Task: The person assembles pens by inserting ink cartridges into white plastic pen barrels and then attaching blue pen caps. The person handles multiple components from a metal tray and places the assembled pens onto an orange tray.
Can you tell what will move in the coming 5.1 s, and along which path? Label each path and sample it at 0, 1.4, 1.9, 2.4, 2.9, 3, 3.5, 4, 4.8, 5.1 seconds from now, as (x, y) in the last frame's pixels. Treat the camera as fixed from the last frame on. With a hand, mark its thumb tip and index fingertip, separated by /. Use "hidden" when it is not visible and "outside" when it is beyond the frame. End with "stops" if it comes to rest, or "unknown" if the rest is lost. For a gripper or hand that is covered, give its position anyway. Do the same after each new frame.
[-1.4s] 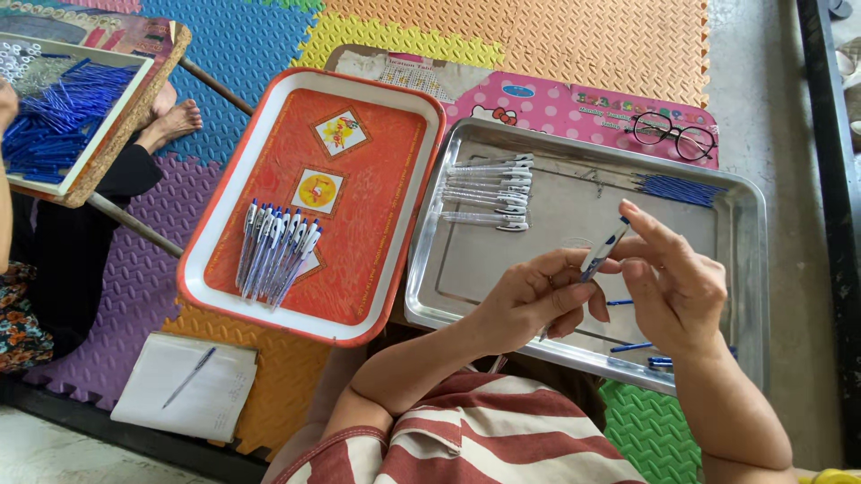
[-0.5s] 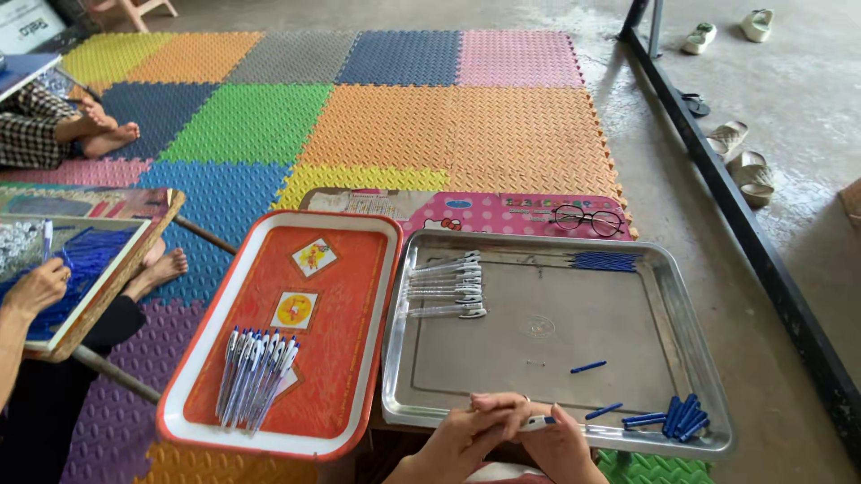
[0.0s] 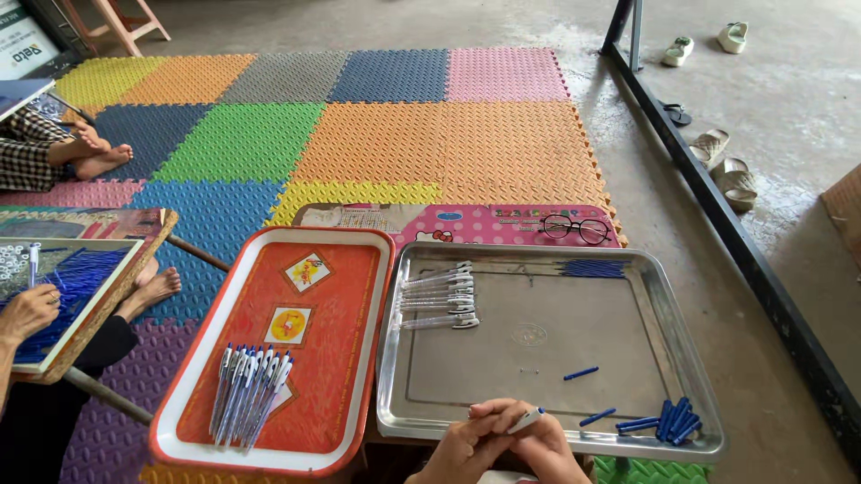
assembled white and blue pen: (521, 423) (461, 384) (270, 389) (280, 384) (273, 394) (273, 394) (273, 394) hidden hidden hidden
left hand: (509, 437)/(519, 424) (453, 410)/(463, 381) (291, 382)/(250, 363) (291, 384)/(257, 361) (403, 338)/(414, 304) (437, 340)/(453, 316) (443, 318)/(445, 322) (476, 316)/(482, 307) (454, 319)/(452, 319) (456, 317)/(456, 318)
right hand: (510, 427)/(500, 433) (500, 427)/(494, 373) (517, 400)/(510, 381) (514, 409)/(504, 390) (506, 420)/(492, 417) (505, 418)/(491, 418) (504, 420)/(492, 419) (503, 421)/(491, 422) (615, 287)/(608, 273) (615, 281)/(613, 280)

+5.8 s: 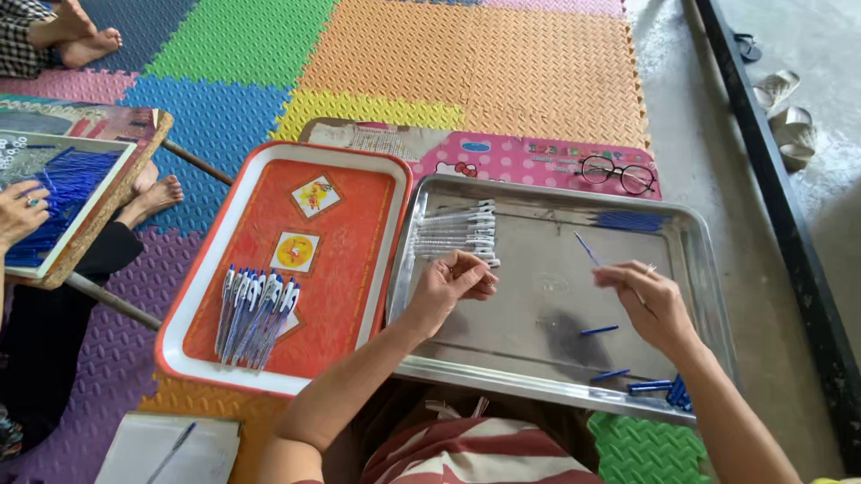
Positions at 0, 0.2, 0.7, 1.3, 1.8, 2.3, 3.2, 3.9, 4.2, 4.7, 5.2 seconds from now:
thin blue ink cartridge: (592, 255) (598, 294) (581, 338) (564, 324) (530, 333) (726, 356) (662, 348) (596, 304) (580, 300) (518, 328) hidden
clear and white pen barrel: (469, 265) (469, 265) (469, 265) (469, 265) (469, 265) (469, 265) (464, 264) (500, 277) (498, 283) (493, 339) (486, 348)
left hand: (483, 267)/(486, 268) (466, 260)/(470, 260) (487, 288)/(490, 282) (521, 319)/(516, 306) (516, 341)/(512, 329) (555, 324)/(555, 317) (462, 255)/(480, 250) (483, 273)/(514, 266) (478, 279)/(516, 273) (491, 348)/(503, 326) (488, 353)/(499, 326)
right hand: (622, 281)/(597, 275) (599, 328)/(592, 321) (603, 358)/(588, 342) (591, 333)/(573, 319) (550, 338)/(543, 330) (742, 364)/(739, 354) (679, 357)/(668, 342) (615, 311)/(598, 301) (585, 306)/(571, 300) (526, 328)/(526, 308) (506, 346)/(498, 317)

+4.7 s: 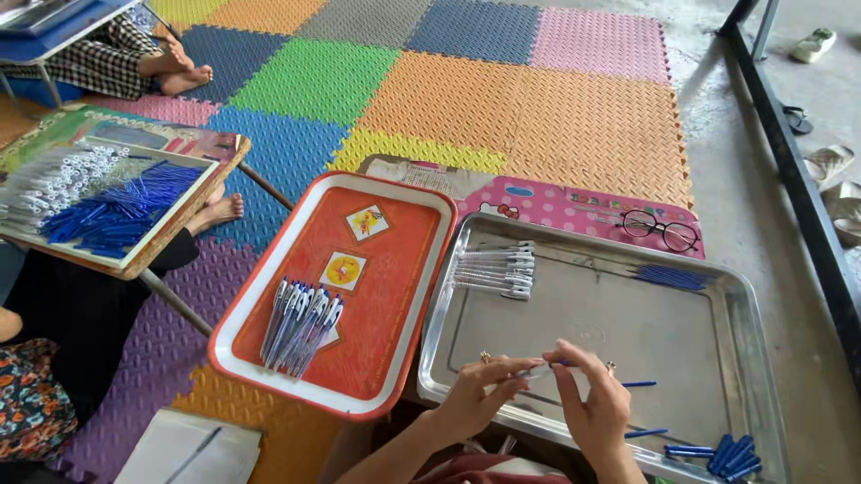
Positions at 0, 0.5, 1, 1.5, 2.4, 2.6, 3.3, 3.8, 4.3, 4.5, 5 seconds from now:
clear and white pen barrel: (525, 374) (517, 383) (470, 349) (470, 347) (534, 357) (527, 358) (551, 376) (556, 373) (557, 355) (554, 345) (554, 340)
blue pen cap: (638, 384) (638, 384) (638, 384) (638, 384) (568, 373) (571, 384) (610, 341) (598, 337) (586, 318) (586, 312) (574, 317)
left hand: (522, 383)/(535, 362) (518, 388)/(531, 363) (473, 363)/(479, 338) (470, 362)/(476, 338) (551, 378)/(549, 347) (542, 371)/(543, 348) (545, 390)/(565, 357) (548, 389)/(576, 376) (549, 378)/(580, 372) (550, 364)/(573, 344) (551, 361)/(576, 342)
right hand: (558, 367)/(560, 347) (537, 383)/(531, 352) (777, 421)/(768, 379) (662, 396)/(658, 373) (579, 380)/(580, 374) (575, 394)/(576, 378) (623, 339)/(624, 330) (593, 331)/(593, 335) (585, 315)/(576, 320) (582, 314)/(573, 313) (580, 340)/(574, 295)

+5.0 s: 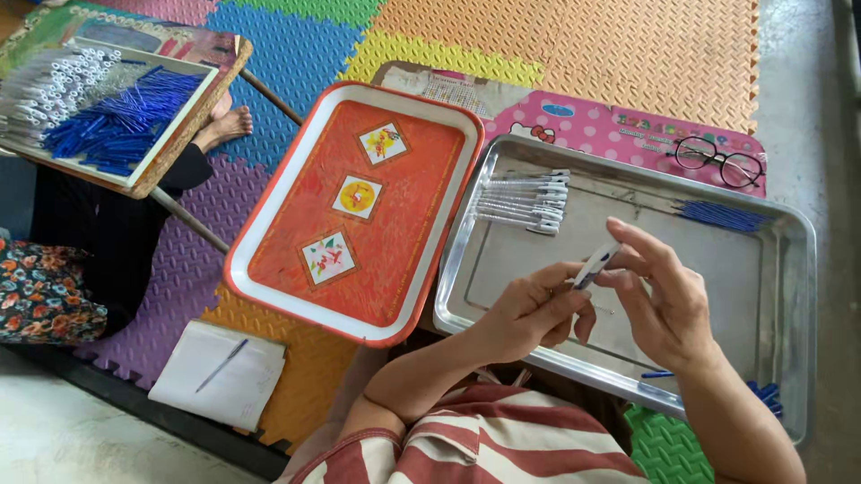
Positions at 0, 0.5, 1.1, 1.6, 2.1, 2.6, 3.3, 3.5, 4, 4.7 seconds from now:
clear and white pen barrel: (587, 274) (594, 287) (579, 332) (552, 314) (311, 233) (304, 240) (298, 252) stops
blue pen cap: (612, 250) (621, 267) (613, 319) (590, 298) (320, 208) (321, 216) stops
thin blue ink cartridge: hidden hidden hidden hidden hidden hidden hidden hidden (708, 224) (774, 304)
left hand: (579, 297)/(610, 278) (577, 307)/(597, 291) (565, 346)/(586, 315) (545, 335)/(556, 307) (309, 244)/(301, 228) (303, 259)/(293, 235) (624, 223)/(639, 219) (617, 215)/(620, 215) (636, 216)/(629, 220) (633, 255)/(651, 240)
right hand: (616, 276)/(615, 226) (565, 296)/(555, 272) (619, 316)/(558, 334) (561, 340)/(579, 290) (575, 330)/(578, 305) (571, 338)/(576, 314) (719, 281)/(714, 270) (728, 235)/(724, 223) (733, 233)/(732, 231) (784, 300)/(767, 295)

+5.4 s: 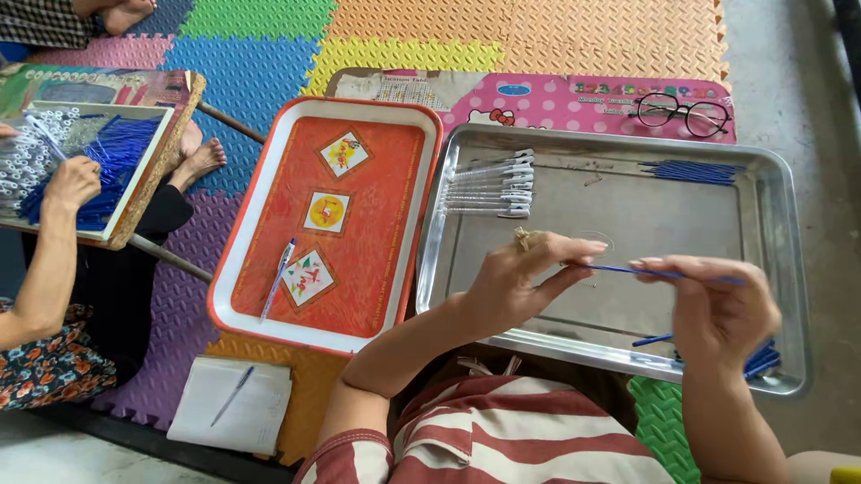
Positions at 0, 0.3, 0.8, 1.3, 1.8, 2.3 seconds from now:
thin blue ink cartridge: (659, 273) (591, 279) (643, 278) (640, 251) (630, 271) hidden
clear and white pen barrel: (487, 211) (487, 211) (491, 214) (541, 252) (540, 280) (511, 297)
left hand: (589, 276)/(596, 253) (587, 289)/(595, 257) (501, 221)/(503, 208) (530, 259)/(539, 250) (531, 289)/(539, 278) (496, 315)/(504, 295)
right hand: (684, 272)/(685, 267) (606, 285)/(599, 270) (656, 281)/(651, 270) (661, 251)/(658, 245) (655, 269)/(653, 261) (530, 301)/(520, 277)

